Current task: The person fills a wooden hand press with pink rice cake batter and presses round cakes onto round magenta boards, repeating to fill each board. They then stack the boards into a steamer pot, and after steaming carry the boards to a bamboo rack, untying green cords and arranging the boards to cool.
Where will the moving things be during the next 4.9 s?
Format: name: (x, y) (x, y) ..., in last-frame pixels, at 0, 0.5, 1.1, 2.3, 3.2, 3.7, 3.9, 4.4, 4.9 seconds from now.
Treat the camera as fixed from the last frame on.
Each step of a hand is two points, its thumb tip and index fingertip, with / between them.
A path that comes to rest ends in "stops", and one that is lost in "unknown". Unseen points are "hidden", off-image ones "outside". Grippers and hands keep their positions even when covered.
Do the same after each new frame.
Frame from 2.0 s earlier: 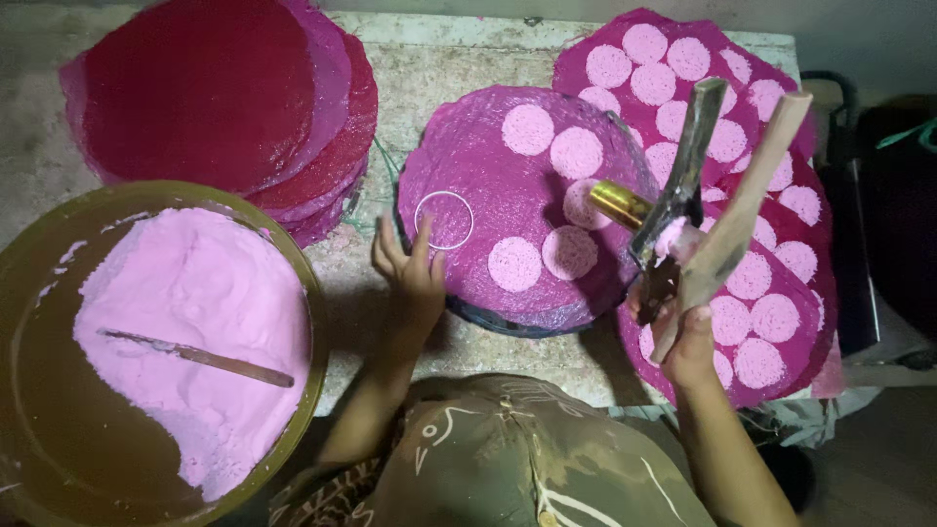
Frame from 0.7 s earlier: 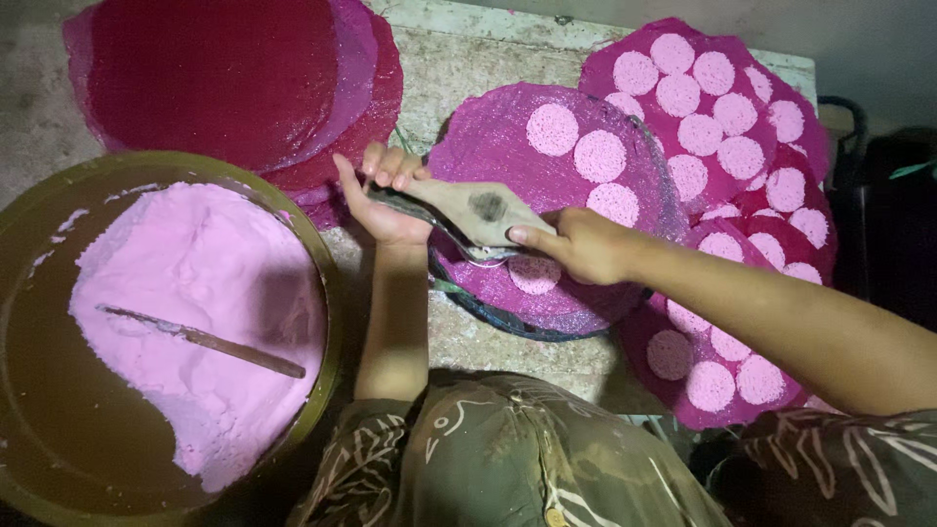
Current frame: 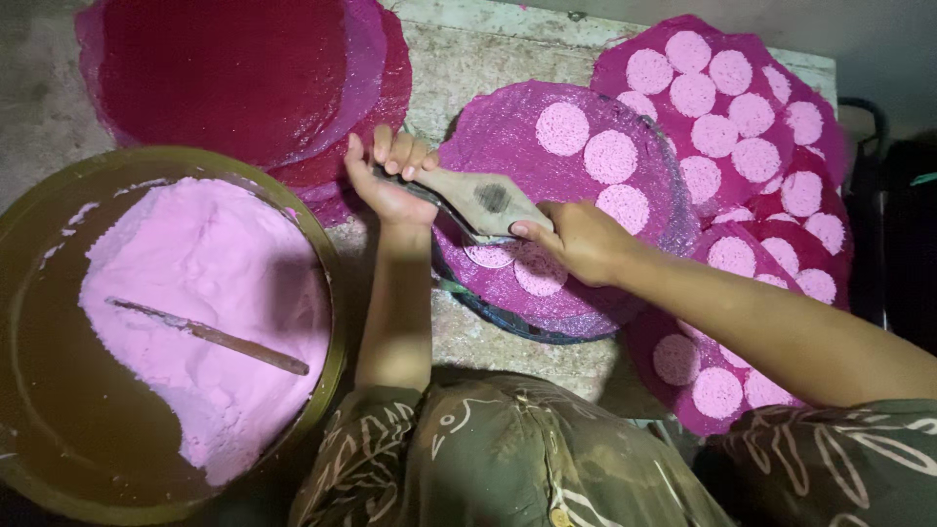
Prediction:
wooden hand press: (483, 205) (495, 197) (530, 202) (577, 434) (162, 507) (42, 412) (47, 416) outside (156, 372)
narrow batter spatula: (212, 335) (212, 335) (212, 335) (212, 335) (212, 335) (195, 308) (175, 312) (242, 375) (218, 378)
left hand: (349, 134)/(379, 161) (372, 126)/(400, 149) (482, 220)/(454, 185) (643, 490)/(651, 465) outside/(226, 511) (97, 419)/(78, 413) (108, 417)/(86, 411) (53, 431)/outside (191, 378)/(109, 331)
right hand: (518, 230)/(540, 232) (532, 216)/(554, 225) (592, 254)/(574, 229) (654, 475)/(681, 415) (305, 385)/(276, 384) (200, 331)/(213, 312) (198, 317)/(185, 305) (255, 396)/(241, 395) (197, 390)/(190, 366)

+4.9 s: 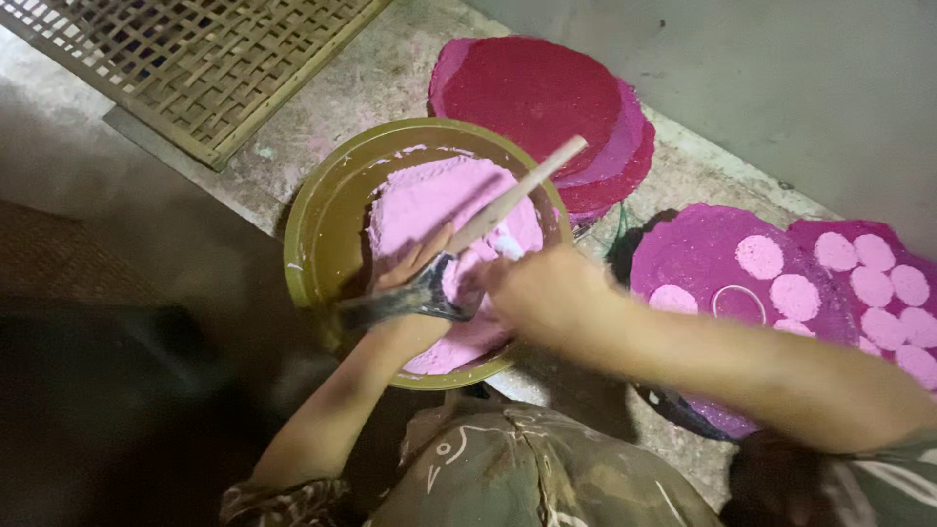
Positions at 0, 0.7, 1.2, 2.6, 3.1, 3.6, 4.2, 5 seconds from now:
wooden hand press: (447, 271) (457, 261) (381, 207) (755, 429) (720, 374) (710, 353) (862, 464) (859, 437)
narrow batter spatula: (473, 300) (495, 273) (451, 288) (407, 345) stops
left hand: (456, 290)/(449, 226) (451, 272)/(452, 212) (417, 227)/(348, 166) (667, 464)/(682, 447) (700, 434)/(709, 401) (691, 412)/(704, 386) (745, 484)/(753, 470) (835, 471)/(848, 446)
right hand: (516, 289)/(510, 272) (539, 314)/(531, 289) (505, 309)/(488, 282) outside/(870, 319) outside outside outside outside

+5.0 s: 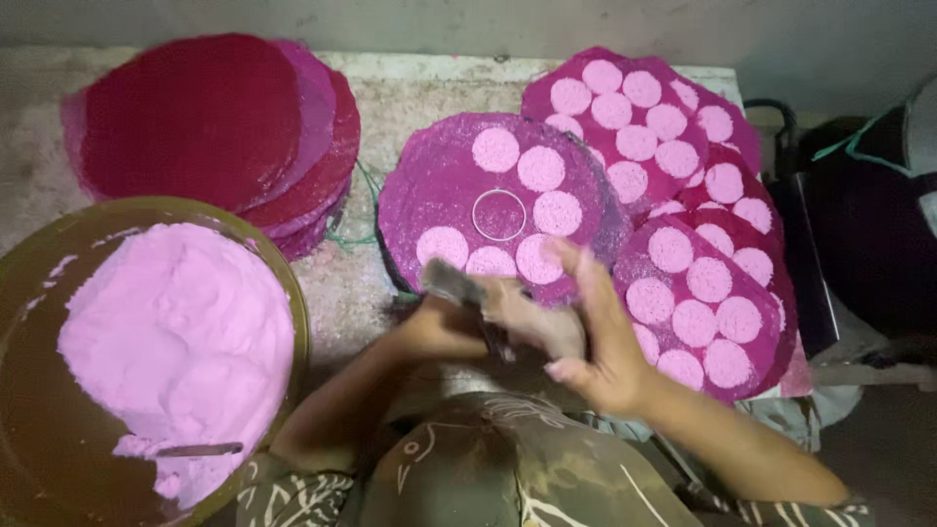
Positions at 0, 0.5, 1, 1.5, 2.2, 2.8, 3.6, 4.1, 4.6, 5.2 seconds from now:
wooden hand press: (515, 315) (658, 238) (603, 221) (544, 186) (529, 167) (515, 177) (530, 173) (686, 193) (700, 207) (656, 199)
white ring mold: (498, 215) (499, 215) (505, 215) (496, 208) (496, 208) (496, 208) (496, 208) (506, 190) (461, 171) (461, 171)
round magenta mesh board: (498, 217) (498, 217) (498, 217) (498, 217) (498, 217) (498, 217) (498, 217) (498, 217) (503, 219) (518, 214)
left hand: (528, 346)/(537, 313) (503, 245)/(507, 223) (518, 235)/(507, 200) (452, 124)/(463, 109) (442, 103)/(449, 106) (429, 109)/(438, 111) (470, 154)/(470, 148) (512, 236)/(487, 166) (404, 181)/(395, 164) (480, 271)/(439, 207)
right hand: (554, 359)/(591, 262) (637, 332)/(631, 277) (623, 306)/(595, 267) (604, 203)/(591, 256) (557, 184)/(572, 211) (542, 192)/(563, 234) (569, 217)/(557, 206) (690, 242)/(654, 221) (712, 278)/(667, 249) (672, 269)/(630, 239)

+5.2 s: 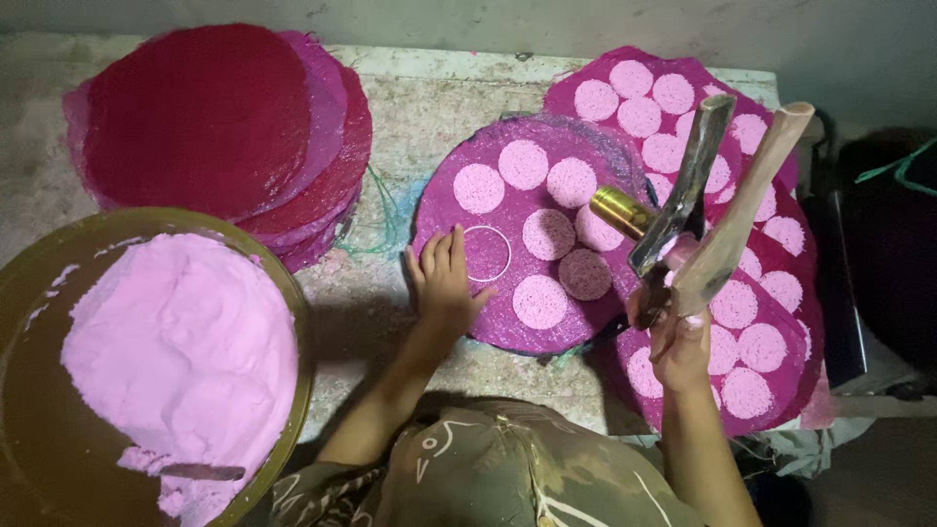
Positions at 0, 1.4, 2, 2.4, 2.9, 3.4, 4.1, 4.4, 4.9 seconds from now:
wooden hand press: (688, 242) (492, 221) (478, 212) (487, 202) (504, 194) (564, 166) (637, 226) (654, 230) (668, 240)
white ring mold: (482, 253) (482, 253) (482, 253) (482, 253) (482, 253) (482, 253) (494, 239) stops
left hand: (492, 295)/(451, 227) (366, 155)/(403, 172) (354, 140)/(392, 161) (368, 137)/(404, 153) (420, 146)/(474, 164) (463, 239)/(462, 200) (468, 255)/(481, 219) (491, 260)/(462, 202) (515, 274)/(468, 208)
right hand: (702, 323)/(656, 278) (523, 232)/(550, 258) (508, 223)/(530, 238) (520, 213)/(539, 224) (552, 211)/(554, 222) (601, 208)/(585, 218) (663, 276)/(629, 288) (678, 286)/(632, 294) (688, 299)/(638, 304)

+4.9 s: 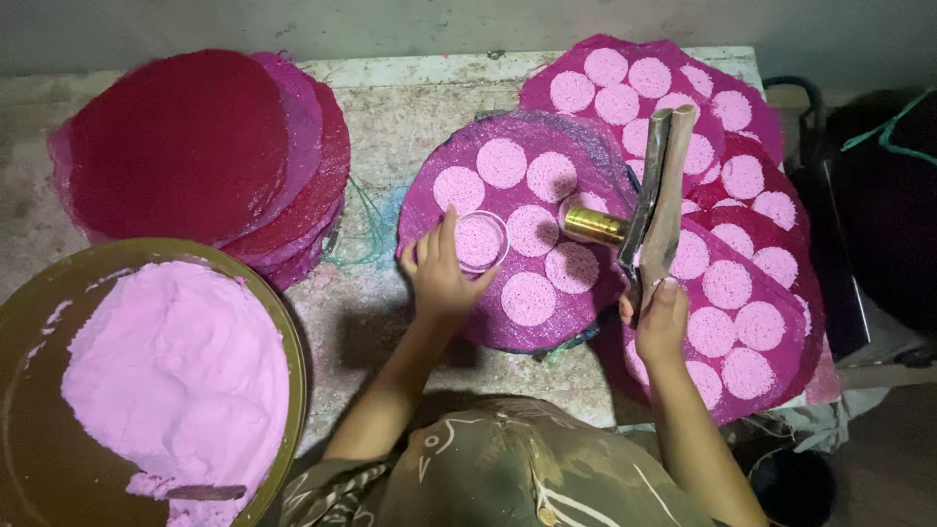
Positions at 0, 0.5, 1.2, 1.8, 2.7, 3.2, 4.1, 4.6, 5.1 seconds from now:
wooden hand press: (651, 222) (568, 283) (402, 521) (160, 444) outside outside (110, 401) outside (91, 332)
white ring mold: (479, 242) (472, 300) (466, 284) stops
narrow batter spatula: (198, 492) (198, 492) (198, 492) (147, 466) (60, 422) (196, 440) (97, 465) (217, 351) (234, 339)
left hand: (502, 270)/(448, 208) (505, 347)/(462, 267) (364, 470)/(362, 435) (178, 487)/(193, 473) (1, 517)/outside outside (138, 416)/(139, 399) (57, 409)/outside (154, 340)/(0, 304)
right hand: (675, 281)/(628, 290) (586, 346)/(596, 343) outside (70, 384)/outside (78, 409)/(86, 391) (229, 428)/(216, 430) (193, 446)/(123, 433) (250, 377)/(222, 348) (298, 363)/(275, 343)

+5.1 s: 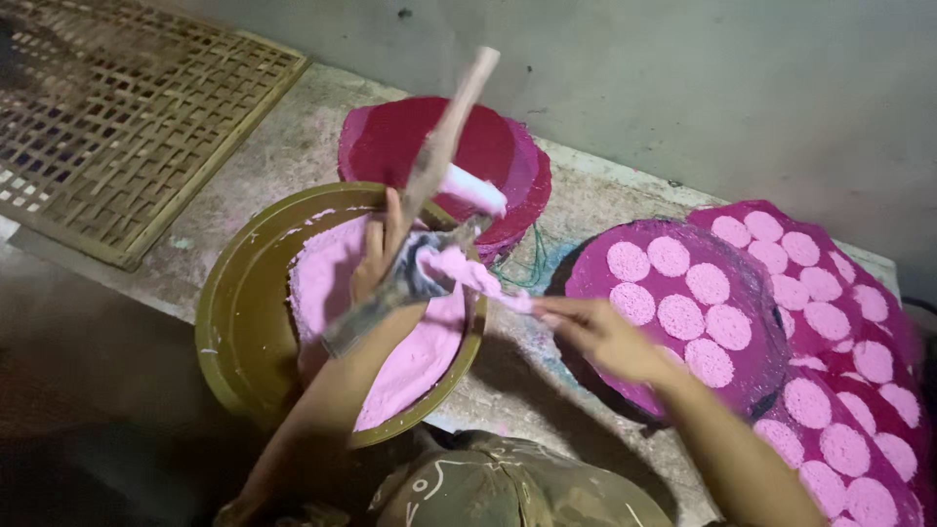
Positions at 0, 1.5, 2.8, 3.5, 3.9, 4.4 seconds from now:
wooden hand press: (414, 237) (375, 236) (603, 350) (687, 391) (729, 340) (693, 331)
narrow batter spatula: (490, 287) (423, 296) (382, 340) stops
left hand: (442, 261)/(385, 194) (392, 254)/(344, 200) (559, 418)/(562, 403) (680, 433)/(695, 405) (698, 356)/(720, 282) (601, 261)/(618, 249)
right hand: (543, 321)/(524, 301) (462, 324)/(439, 281) (739, 307)/(675, 230) (743, 430)/(763, 365) (816, 404)/(722, 408) (755, 357)/(730, 414)

